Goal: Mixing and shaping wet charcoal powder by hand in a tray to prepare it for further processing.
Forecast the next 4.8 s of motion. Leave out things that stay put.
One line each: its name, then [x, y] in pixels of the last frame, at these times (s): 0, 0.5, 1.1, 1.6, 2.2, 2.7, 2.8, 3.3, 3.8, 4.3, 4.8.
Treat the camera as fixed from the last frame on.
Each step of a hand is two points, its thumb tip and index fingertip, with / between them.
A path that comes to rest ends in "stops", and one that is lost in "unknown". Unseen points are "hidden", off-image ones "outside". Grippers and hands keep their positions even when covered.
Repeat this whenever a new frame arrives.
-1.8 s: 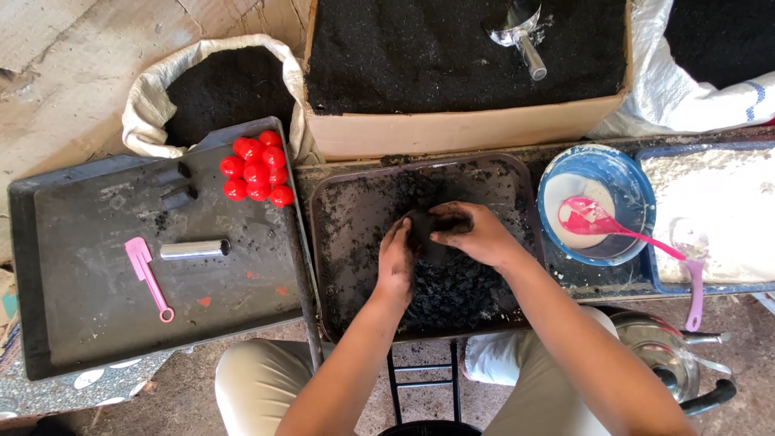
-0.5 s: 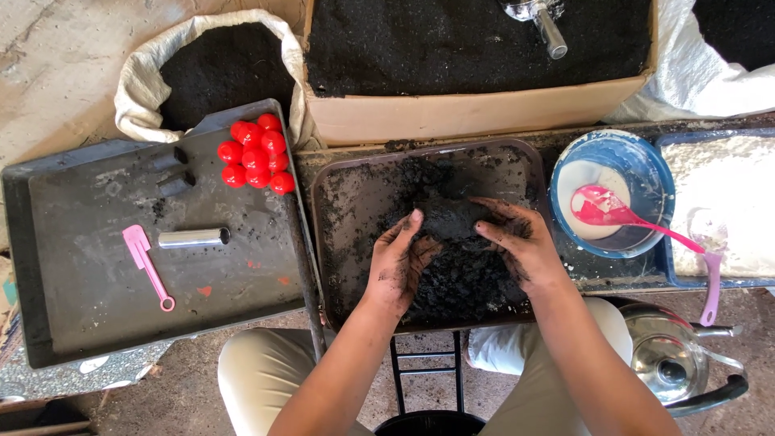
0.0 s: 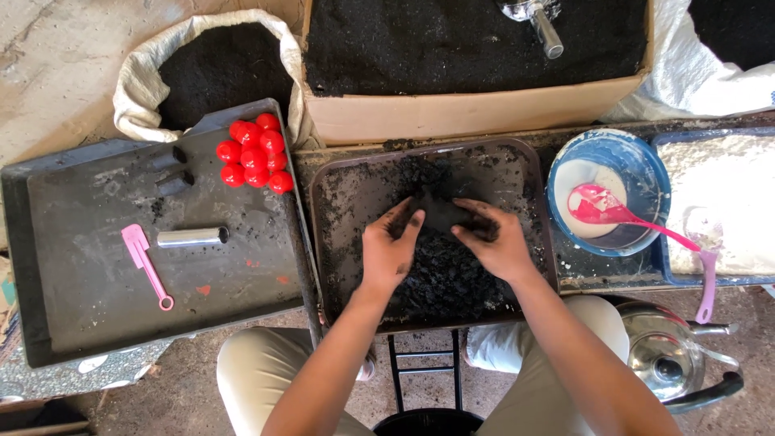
wet black charcoal mixture: [441, 220] [431, 237] [423, 226] [424, 228] [427, 262] [437, 264] [435, 261] [432, 252] [428, 230] [422, 228] [421, 231]
left hand: [419, 210]/[409, 199] [445, 262]/[410, 198] [425, 228]/[411, 193] [419, 230]/[409, 196] [432, 314]/[392, 229] [436, 326]/[408, 237] [438, 322]/[410, 234] [427, 303]/[395, 227] [403, 210]/[408, 191] [401, 210]/[407, 193] [399, 212]/[402, 191]
right hand: [452, 229]/[455, 201] [433, 283]/[433, 196] [429, 245]/[435, 183] [429, 244]/[433, 209] [432, 277]/[435, 224] [450, 322]/[449, 235] [444, 313]/[446, 230] [456, 288]/[456, 231] [414, 263]/[431, 196] [414, 246]/[421, 191] [419, 236]/[426, 220]

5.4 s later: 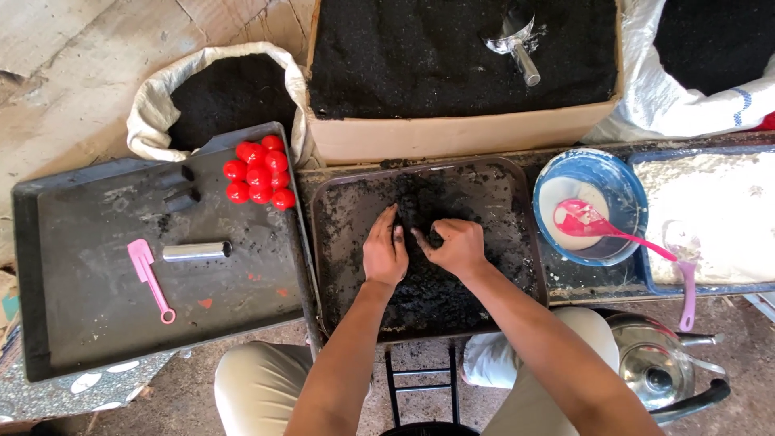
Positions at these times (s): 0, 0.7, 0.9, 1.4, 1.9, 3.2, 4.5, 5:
left hand: [396, 227]/[396, 206] [398, 227]/[396, 207] [396, 226]/[396, 206] [395, 226]/[396, 207] [396, 226]/[398, 206] [414, 212]/[414, 194] [415, 264]/[423, 216] [419, 253]/[421, 217]
right hand: [418, 234]/[435, 238] [422, 232]/[435, 229] [406, 240]/[443, 215] [426, 241]/[433, 234] [414, 248]/[432, 226] [427, 206]/[418, 190] [442, 269]/[430, 214] [438, 262]/[436, 214]

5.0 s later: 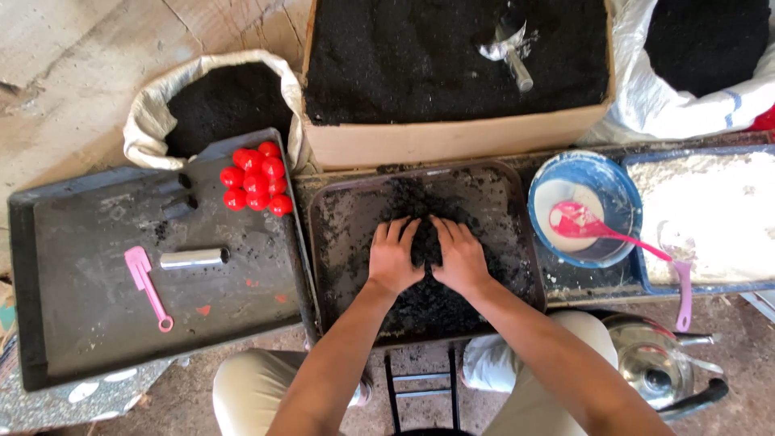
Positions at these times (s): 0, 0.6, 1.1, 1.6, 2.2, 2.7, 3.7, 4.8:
wet black charcoal mixture: [425, 247] [426, 236] [426, 251] [433, 258] [432, 262] [428, 260] [421, 254] [420, 248]
left hand: [418, 255]/[418, 220] [416, 250]/[406, 215] [417, 279]/[413, 222] [410, 253]/[400, 221] [415, 323]/[395, 235] [421, 307]/[397, 228] [392, 275]/[405, 225] [391, 264]/[400, 220]
right hand: [437, 265]/[434, 217] [443, 234]/[439, 209] [433, 233]/[445, 227] [445, 252]/[445, 239] [477, 317]/[458, 229] [454, 314]/[450, 228] [430, 278]/[426, 225] [445, 249]/[431, 233]

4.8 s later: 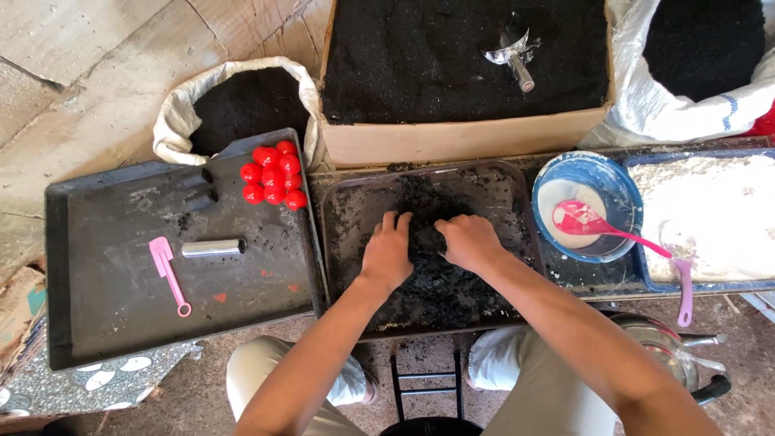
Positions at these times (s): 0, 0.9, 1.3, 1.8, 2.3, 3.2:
left hand: [398, 256]/[407, 214] [413, 299]/[398, 219] [416, 289]/[398, 217] [405, 274]/[400, 217] [406, 268]/[401, 218] [398, 271]/[409, 219]
right hand: [451, 244]/[437, 229] [475, 291]/[452, 214] [458, 286]/[446, 224] [450, 273]/[445, 229] [448, 264]/[451, 233] [459, 257]/[456, 227]

